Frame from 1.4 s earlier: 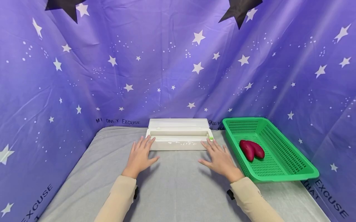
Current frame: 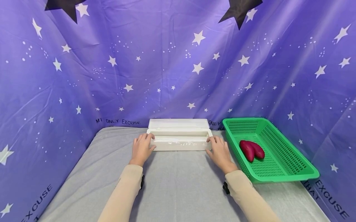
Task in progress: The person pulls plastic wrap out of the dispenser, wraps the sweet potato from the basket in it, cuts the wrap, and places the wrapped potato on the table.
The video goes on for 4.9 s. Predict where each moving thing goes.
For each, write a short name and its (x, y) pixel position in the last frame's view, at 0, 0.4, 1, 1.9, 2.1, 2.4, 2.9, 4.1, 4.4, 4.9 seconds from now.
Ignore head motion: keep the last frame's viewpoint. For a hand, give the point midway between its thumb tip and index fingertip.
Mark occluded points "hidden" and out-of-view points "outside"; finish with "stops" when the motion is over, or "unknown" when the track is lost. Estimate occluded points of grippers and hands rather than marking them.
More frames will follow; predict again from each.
clear plastic wrap sheet: (181, 142) (181, 142) (181, 139) (181, 135) (181, 134) (181, 133) (181, 131) (182, 128) (182, 127) (182, 125)
left hand: (156, 143) (156, 142) (155, 140) (154, 135) (154, 134) (153, 132) (153, 129) (149, 123) (149, 121) (146, 117)
right hand: (210, 146) (211, 144) (213, 141) (214, 136) (214, 135) (215, 133) (217, 130) (222, 123) (223, 121) (226, 118)

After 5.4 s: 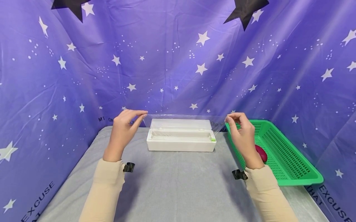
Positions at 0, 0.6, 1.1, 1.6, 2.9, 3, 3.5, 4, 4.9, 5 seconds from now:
clear plastic wrap sheet: (185, 124) (185, 123) (185, 123) (186, 129) (186, 152) (186, 153) (184, 160) (183, 166) (182, 173) (182, 173)
left hand: (147, 114) (146, 112) (146, 113) (150, 120) (156, 148) (155, 149) (155, 166) (154, 182) (152, 194) (152, 193)
right hand: (232, 117) (234, 114) (235, 115) (234, 120) (225, 146) (225, 148) (220, 165) (218, 180) (217, 195) (217, 196)

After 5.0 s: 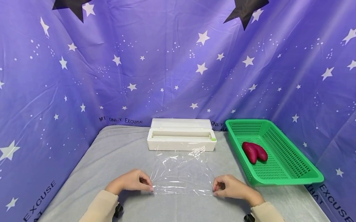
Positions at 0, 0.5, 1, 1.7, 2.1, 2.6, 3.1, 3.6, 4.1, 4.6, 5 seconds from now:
left hand: (153, 192) (153, 185) (154, 175) (162, 166) (169, 165) (176, 164) (179, 164) (183, 165) (188, 165) (190, 166) (191, 167)
right hand: (218, 195) (218, 188) (219, 178) (225, 161) (234, 150) (245, 140) (249, 139) (252, 144) (255, 149) (253, 154) (253, 152)

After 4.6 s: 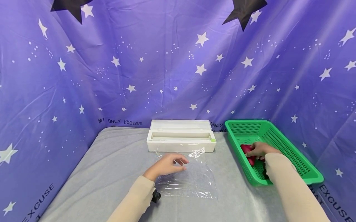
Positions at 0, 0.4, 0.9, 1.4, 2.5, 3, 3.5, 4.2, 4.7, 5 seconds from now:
purple-red sweet potato: (249, 155) (249, 155) (250, 151) (252, 146) (239, 142) (231, 145) (220, 152) (210, 153) (203, 153) (200, 155)
left hand: (190, 167) (191, 168) (194, 167) (195, 165) (206, 158) (211, 154) (214, 151) (210, 152) (201, 152) (198, 154)
right hand: (253, 154) (253, 152) (254, 148) (256, 144) (242, 142) (234, 145) (224, 152) (216, 155) (213, 157) (209, 159)

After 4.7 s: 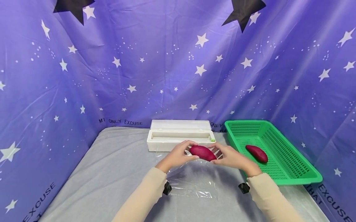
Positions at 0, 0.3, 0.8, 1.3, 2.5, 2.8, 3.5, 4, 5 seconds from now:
clear plastic wrap sheet: (183, 175) (183, 175) (183, 175) (183, 175) (183, 175) (183, 175) (184, 172) (184, 169) (185, 165)
purple-red sweet potato: (203, 153) (199, 155) (193, 162) (189, 174) (186, 183) (186, 182) (186, 182) (186, 182) (187, 179)
left hand: (201, 152) (198, 154) (192, 163) (186, 176) (177, 185) (173, 193) (172, 193) (175, 186) (177, 174)
right hand: (212, 157) (209, 159) (203, 166) (198, 178) (200, 187) (206, 196) (205, 198) (205, 188) (202, 179)

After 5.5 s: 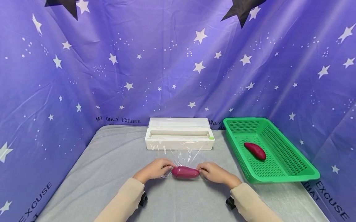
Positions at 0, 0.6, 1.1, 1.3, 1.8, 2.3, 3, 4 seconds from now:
purple-red sweet potato: (185, 173) (185, 171) (186, 172) (186, 171) (185, 169) (186, 168) (185, 166) (186, 165)
left hand: (175, 168) (174, 163) (186, 171) (186, 172) (185, 171) (185, 170) (184, 165) (186, 168)
right hand: (201, 174) (201, 173) (200, 173) (201, 173) (205, 166) (194, 168) (192, 166) (194, 163)

